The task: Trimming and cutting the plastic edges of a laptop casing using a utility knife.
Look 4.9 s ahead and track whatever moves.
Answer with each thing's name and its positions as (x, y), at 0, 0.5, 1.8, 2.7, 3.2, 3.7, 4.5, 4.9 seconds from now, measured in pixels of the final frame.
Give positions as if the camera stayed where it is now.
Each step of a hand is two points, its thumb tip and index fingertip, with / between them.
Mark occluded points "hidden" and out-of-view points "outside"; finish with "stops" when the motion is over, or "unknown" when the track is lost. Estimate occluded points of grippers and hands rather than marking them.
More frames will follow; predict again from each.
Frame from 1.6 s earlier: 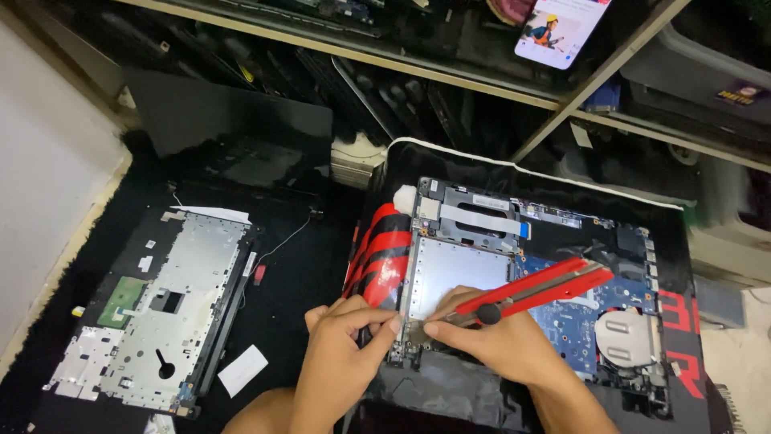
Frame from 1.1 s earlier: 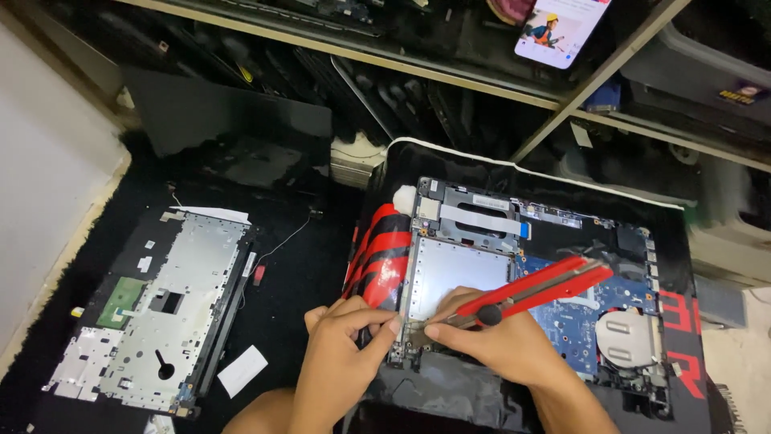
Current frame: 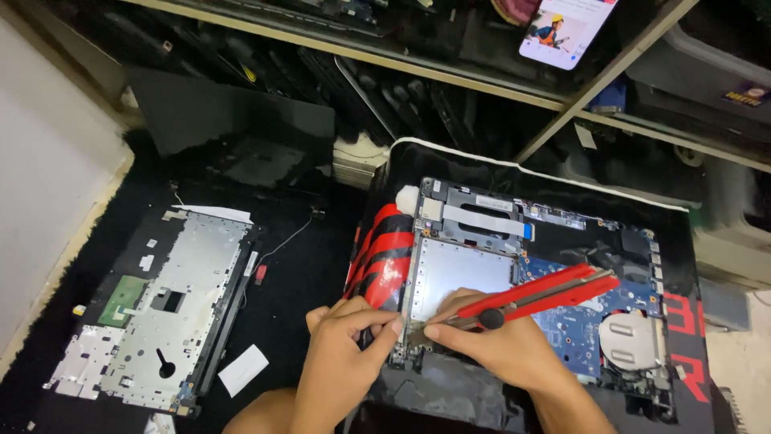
red utility knife: (520, 301) (523, 298) (522, 303) (540, 311) (547, 322) (569, 326) (527, 325) (535, 330)
left hand: (400, 328)/(399, 326) (400, 329)/(400, 327) (403, 329)/(404, 328) (399, 326)/(405, 315) (437, 357)/(425, 366) (403, 341)/(399, 345) (389, 316)/(386, 307) (391, 319)/(386, 312)
right hand: (434, 334)/(433, 335) (434, 330)/(433, 332) (435, 337)/(433, 337) (451, 342)/(448, 336) (458, 353)/(451, 341) (477, 339)/(470, 330) (443, 351)/(441, 343) (444, 349)/(441, 345)

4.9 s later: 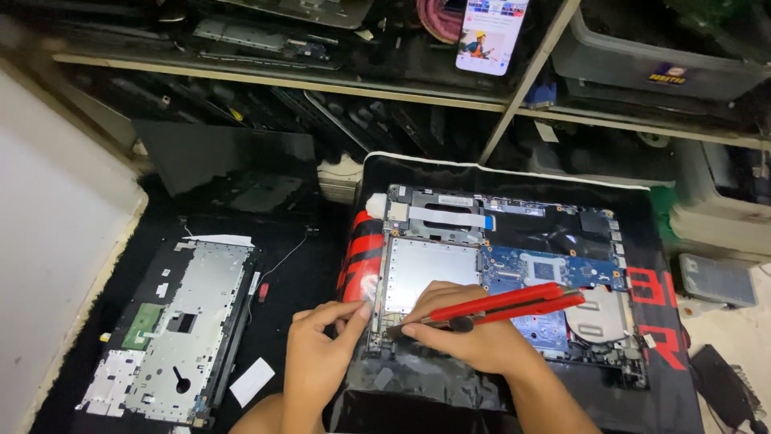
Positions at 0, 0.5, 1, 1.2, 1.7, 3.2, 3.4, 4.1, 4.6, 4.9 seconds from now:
red utility knife: (487, 310) (465, 390) (411, 418) (413, 418) (417, 417) (416, 414) (407, 418) stops
right hand: (409, 335)/(406, 331) (399, 362)/(398, 347) (390, 384)/(391, 377) (388, 380)/(390, 377) (392, 377)/(393, 373) (392, 381)/(392, 373) (389, 380)/(386, 370) (390, 378)/(391, 376) stops

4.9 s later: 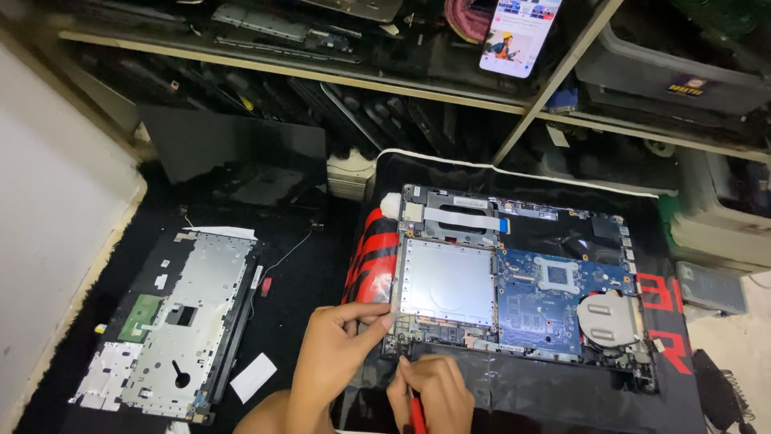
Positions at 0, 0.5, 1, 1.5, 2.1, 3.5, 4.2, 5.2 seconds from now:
red utility knife: (417, 412) (445, 399) (454, 400) stops
right hand: (398, 375)/(400, 377) (404, 370)/(405, 360) stops

